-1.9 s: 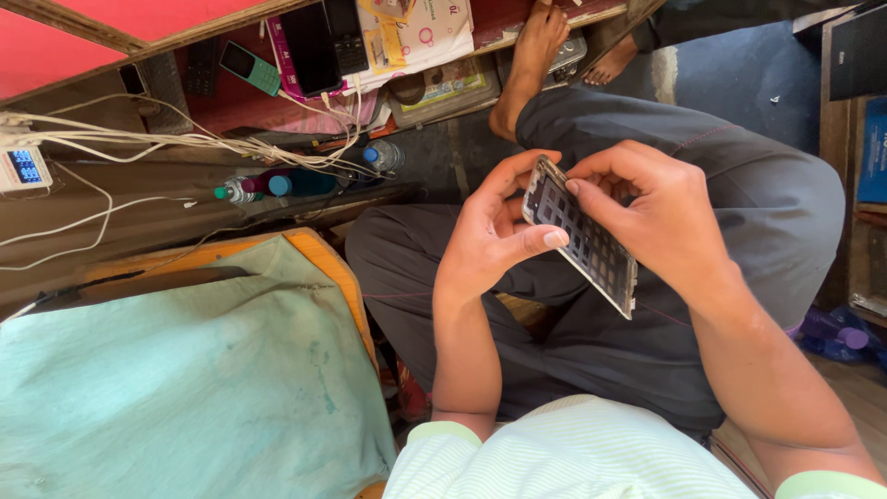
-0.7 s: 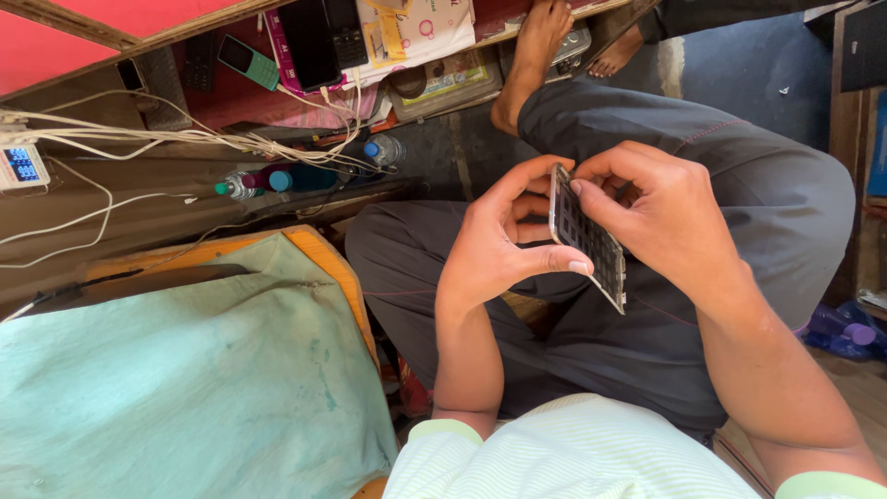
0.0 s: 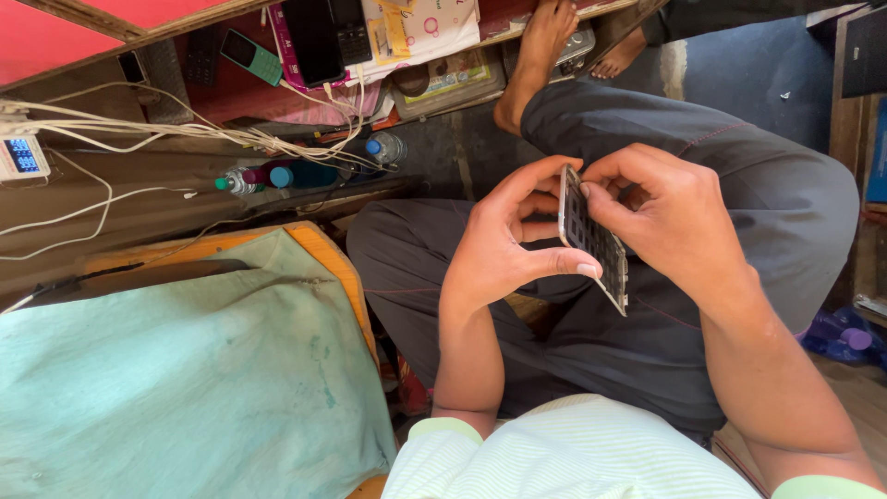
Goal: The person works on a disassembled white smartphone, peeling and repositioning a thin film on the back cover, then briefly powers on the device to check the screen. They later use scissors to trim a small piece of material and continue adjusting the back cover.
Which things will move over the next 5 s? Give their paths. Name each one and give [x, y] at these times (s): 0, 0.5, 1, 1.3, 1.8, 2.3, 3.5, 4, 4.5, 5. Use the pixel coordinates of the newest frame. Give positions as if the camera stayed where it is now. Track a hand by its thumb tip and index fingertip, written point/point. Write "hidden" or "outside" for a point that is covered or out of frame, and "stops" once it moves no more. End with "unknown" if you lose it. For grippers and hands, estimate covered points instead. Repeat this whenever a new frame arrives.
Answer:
left hand: [591, 266]/[574, 163] [594, 262]/[574, 161] [598, 262]/[576, 160] [597, 261]/[576, 160] [597, 264]/[578, 160] [599, 261]/[577, 158] [606, 273]/[584, 161] [608, 272]/[587, 165] [602, 269]/[581, 163] [613, 264]/[586, 157]
right hand: [590, 189]/[591, 176] [591, 185]/[588, 168] [590, 181]/[591, 166] [590, 180]/[592, 167] [596, 179]/[596, 166] [592, 177]/[596, 165] [600, 170]/[605, 163] [600, 176]/[604, 165] [601, 177]/[599, 169] [599, 173]/[603, 161]

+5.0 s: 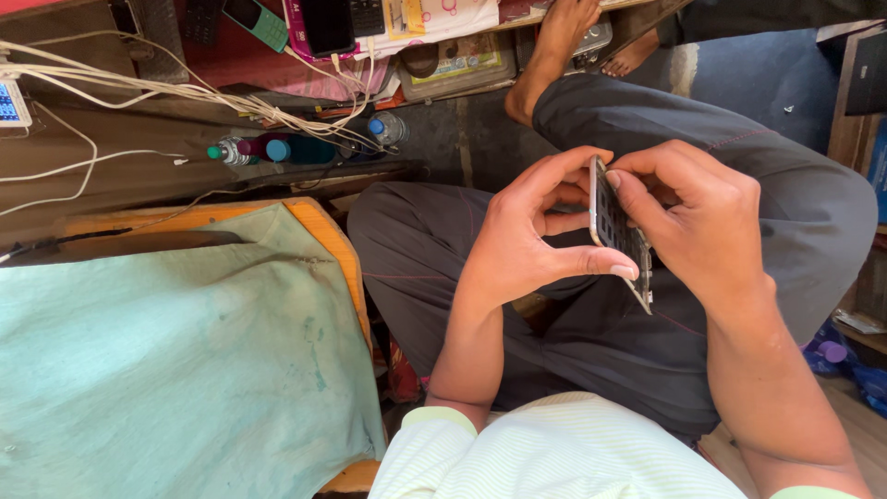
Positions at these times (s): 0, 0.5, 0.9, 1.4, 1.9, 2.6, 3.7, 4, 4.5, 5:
disassembled white smartphone: [619, 233] [622, 236] [626, 236] [621, 249] [613, 245] [619, 242] [611, 248] [613, 248] [616, 243] [627, 255]
left hand: [624, 267]/[606, 155] [626, 280]/[608, 164] [629, 285]/[612, 165] [621, 279]/[616, 172] [611, 270]/[604, 167] [610, 266]/[602, 165] [597, 285]/[587, 172] [602, 286]/[591, 172] [618, 286]/[599, 173] [639, 328]/[619, 190]
right hand: [617, 173]/[621, 162] [624, 174]/[630, 172] [630, 180]/[633, 178] [631, 182]/[628, 180] [625, 184]/[620, 181] [631, 182]/[623, 176] [614, 194]/[613, 180] [614, 193]/[613, 181] [616, 189]/[617, 174] [635, 198]/[644, 189]

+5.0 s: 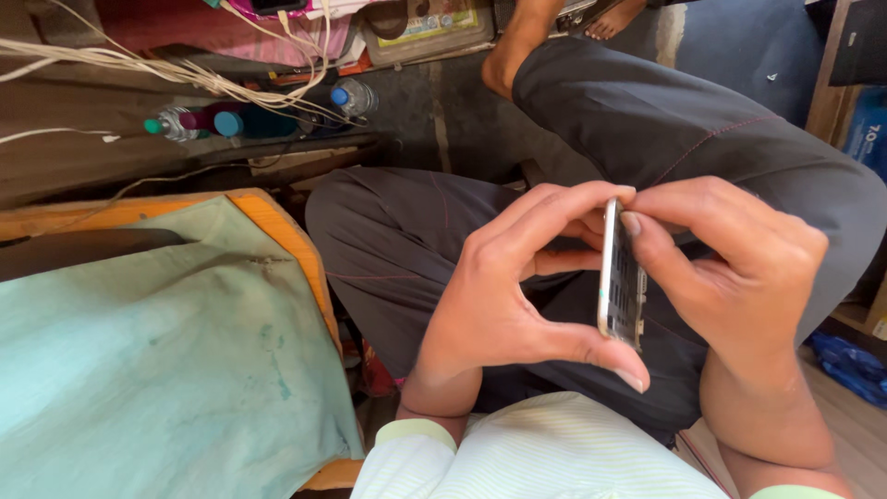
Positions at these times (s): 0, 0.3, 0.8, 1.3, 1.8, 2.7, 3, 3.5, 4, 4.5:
disassembled white smartphone: [621, 277] [629, 280] [637, 284] [639, 283] [634, 281] [632, 276] [629, 268] [626, 260] [624, 259] [616, 260]
left hand: [634, 367]/[615, 203] [647, 378]/[628, 210] [647, 389]/[635, 213] [654, 384]/[635, 212] [655, 384]/[634, 208] [652, 371]/[637, 204] [643, 354]/[628, 194] [639, 346]/[620, 186] [635, 336]/[612, 183] [622, 326]/[601, 178]
right hand: [631, 208]/[641, 199] [636, 212]/[648, 204] [647, 212]/[659, 207] [645, 207]/[663, 209] [644, 211]/[660, 206] [654, 224]/[659, 203] [646, 216]/[649, 203] [644, 202]/[647, 191] [638, 206]/[644, 192] [634, 207]/[634, 188]

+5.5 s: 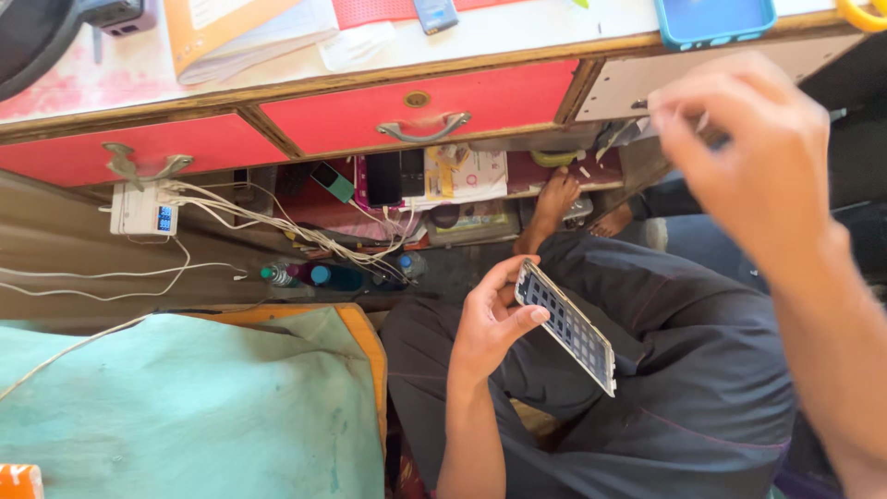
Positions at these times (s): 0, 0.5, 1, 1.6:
left hand: [547, 312]/[535, 259] [545, 311]/[532, 257] [540, 314]/[523, 256] [557, 330]/[535, 265]

